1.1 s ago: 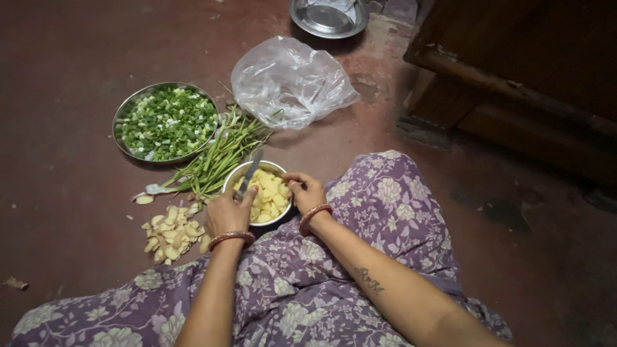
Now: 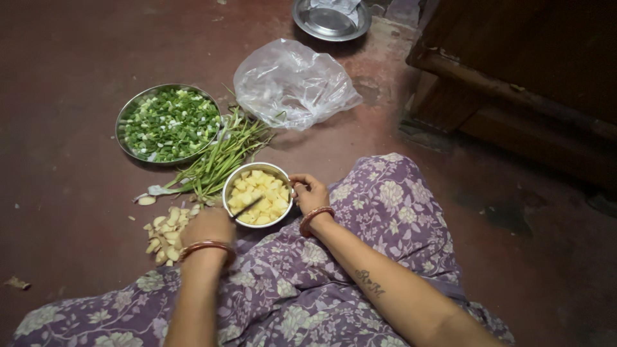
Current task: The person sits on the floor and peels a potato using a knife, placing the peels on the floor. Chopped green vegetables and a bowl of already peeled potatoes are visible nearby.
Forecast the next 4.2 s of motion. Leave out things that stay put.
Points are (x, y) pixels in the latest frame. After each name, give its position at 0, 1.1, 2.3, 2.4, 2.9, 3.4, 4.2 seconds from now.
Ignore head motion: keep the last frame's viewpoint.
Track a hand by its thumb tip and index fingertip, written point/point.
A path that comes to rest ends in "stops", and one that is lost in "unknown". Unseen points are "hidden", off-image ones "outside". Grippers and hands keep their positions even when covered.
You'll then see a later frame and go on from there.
small steel bowl of chopped potatoes: (258, 195) (258, 195) (260, 202) (237, 178) (173, 118) (161, 123) (161, 123)
red-handled knife: (234, 216) (211, 199) (190, 213) stops
left hand: (225, 217)/(222, 215) (233, 204)/(227, 204) (227, 202)/(226, 198) (205, 189)/(208, 191) (179, 143)/(180, 145) (254, 177)/(250, 168) (266, 194)/(255, 182)
right hand: (297, 184)/(290, 178) (293, 184)/(289, 183) (329, 161)/(294, 161) (337, 161)/(304, 158) (318, 169)/(294, 174) (261, 168)/(244, 173) (264, 185)/(246, 190)

